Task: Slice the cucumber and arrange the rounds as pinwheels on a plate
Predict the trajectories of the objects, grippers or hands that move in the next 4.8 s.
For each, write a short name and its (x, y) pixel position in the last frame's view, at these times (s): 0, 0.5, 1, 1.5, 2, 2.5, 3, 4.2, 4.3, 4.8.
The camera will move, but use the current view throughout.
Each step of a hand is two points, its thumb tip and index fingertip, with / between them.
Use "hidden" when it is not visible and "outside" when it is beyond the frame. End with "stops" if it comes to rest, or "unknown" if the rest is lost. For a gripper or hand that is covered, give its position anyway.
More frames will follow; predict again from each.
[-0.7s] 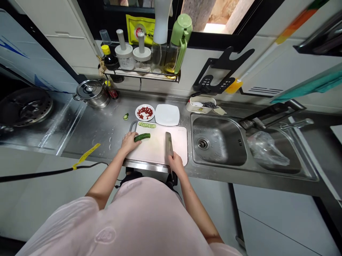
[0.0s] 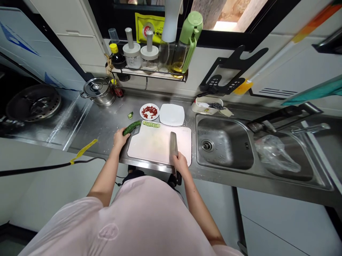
kitchen knife: (174, 146) (173, 146) (173, 143) (176, 144) (175, 144) (165, 144) (162, 146) stops
thin cucumber round: hidden hidden hidden (157, 126) (158, 127) (155, 136) stops
left hand: (129, 134)/(126, 128) (126, 130)/(123, 125) (137, 129)/(135, 124) (157, 127)/(157, 123) (158, 127)/(158, 126) (155, 137)/(155, 135) (152, 135)/(152, 133) stops

